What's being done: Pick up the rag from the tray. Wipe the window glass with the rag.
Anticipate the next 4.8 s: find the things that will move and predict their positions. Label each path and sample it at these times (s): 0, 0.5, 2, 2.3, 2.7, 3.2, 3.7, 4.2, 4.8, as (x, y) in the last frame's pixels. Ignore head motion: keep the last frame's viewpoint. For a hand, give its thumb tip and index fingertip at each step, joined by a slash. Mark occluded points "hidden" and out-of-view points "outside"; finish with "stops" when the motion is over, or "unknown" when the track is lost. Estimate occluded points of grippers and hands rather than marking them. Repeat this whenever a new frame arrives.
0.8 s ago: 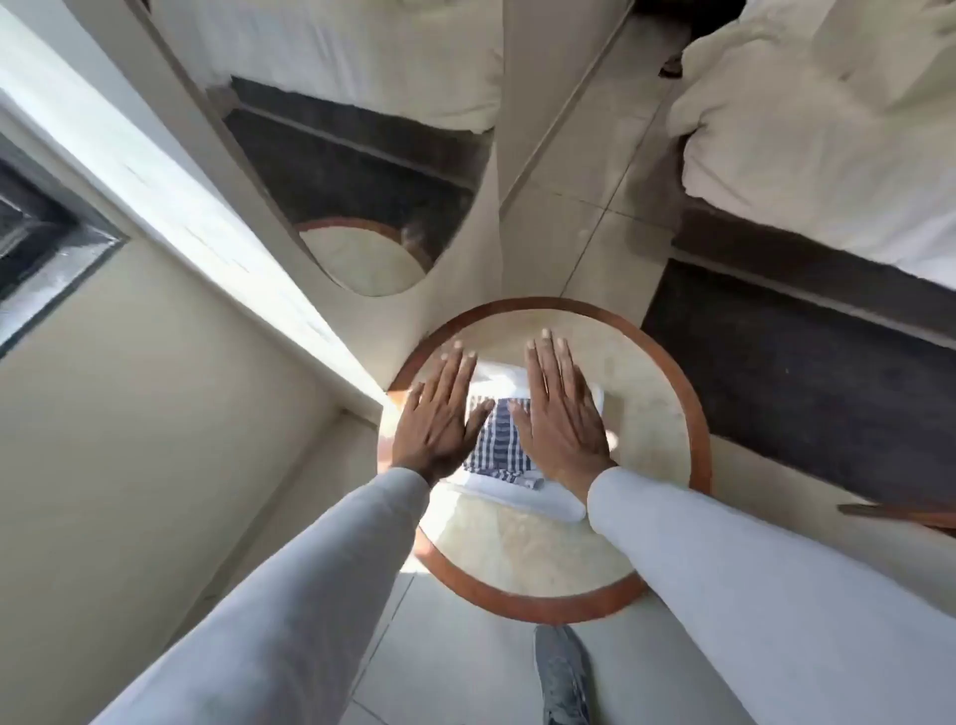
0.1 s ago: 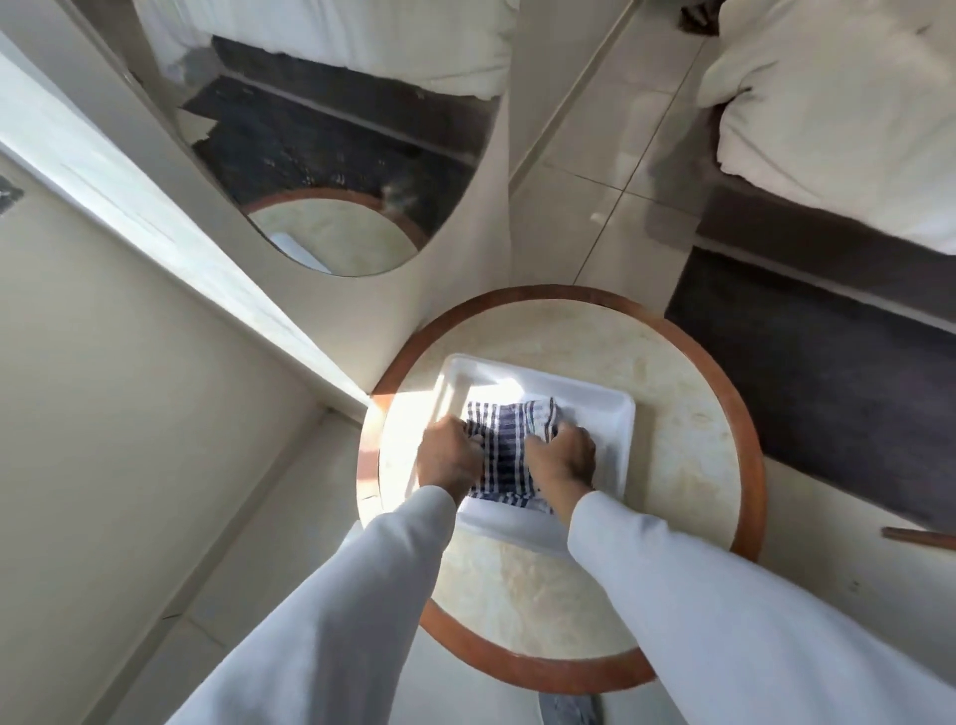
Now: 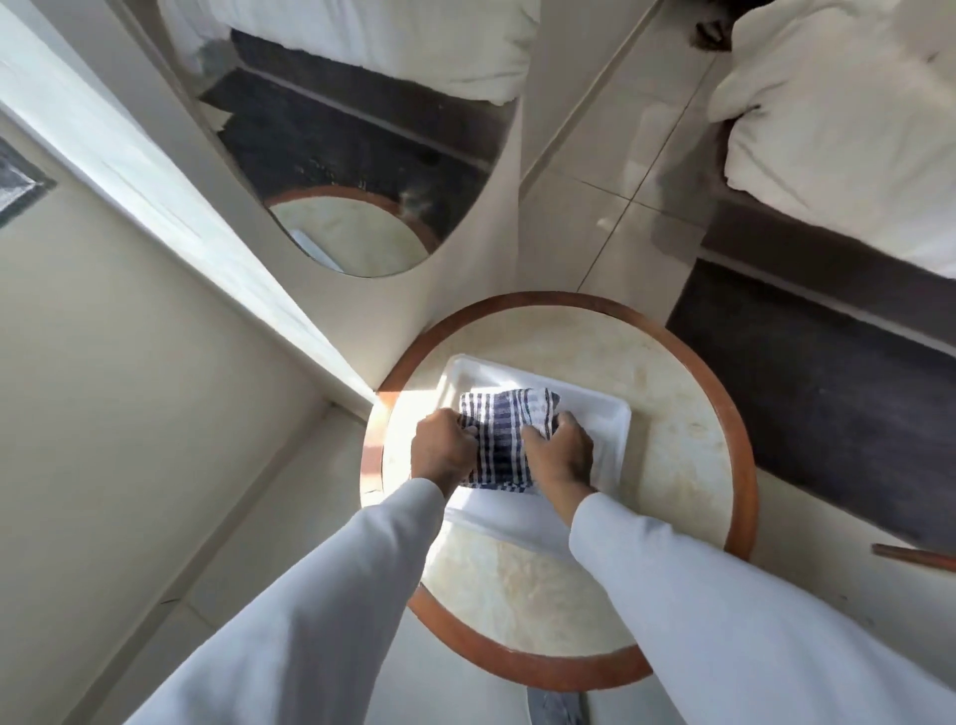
navy and white checked rag: (505, 438) (411, 306) hidden hidden hidden hidden hidden hidden hidden
left hand: (464, 429)/(462, 433) (348, 301)/(347, 322) unknown
right hand: (528, 431)/(539, 430) (469, 288)/(493, 300) unknown

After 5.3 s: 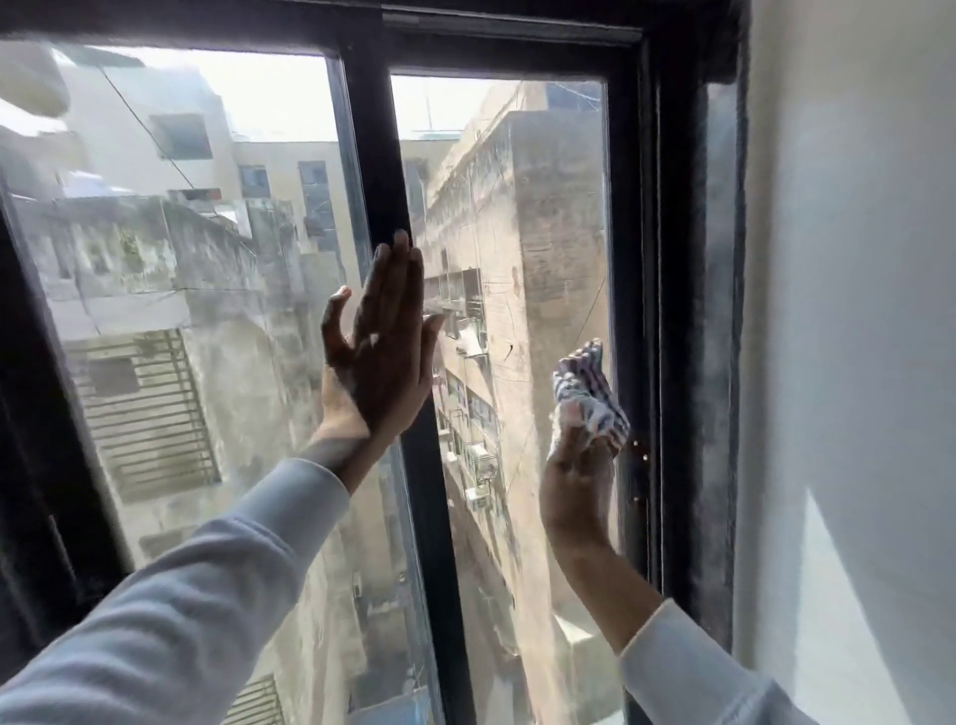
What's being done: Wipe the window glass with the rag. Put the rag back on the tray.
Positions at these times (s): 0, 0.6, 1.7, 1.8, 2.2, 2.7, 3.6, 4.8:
navy and white checked rag: (587, 398) (521, 475) (508, 386) (565, 328) (514, 335) (528, 399) outside outside
left hand: (426, 308)/(403, 248) (433, 313)/(405, 248) (434, 316)/(404, 259) (432, 316)/(402, 258) (432, 317)/(404, 259) (451, 322)/(425, 278) (889, 550)/(918, 611) outside
right hand: (568, 405)/(553, 405) (473, 493)/(503, 432) (488, 430)/(462, 381) (526, 359)/(530, 304) (483, 379)/(468, 324) (536, 363)/(504, 376) outside outside

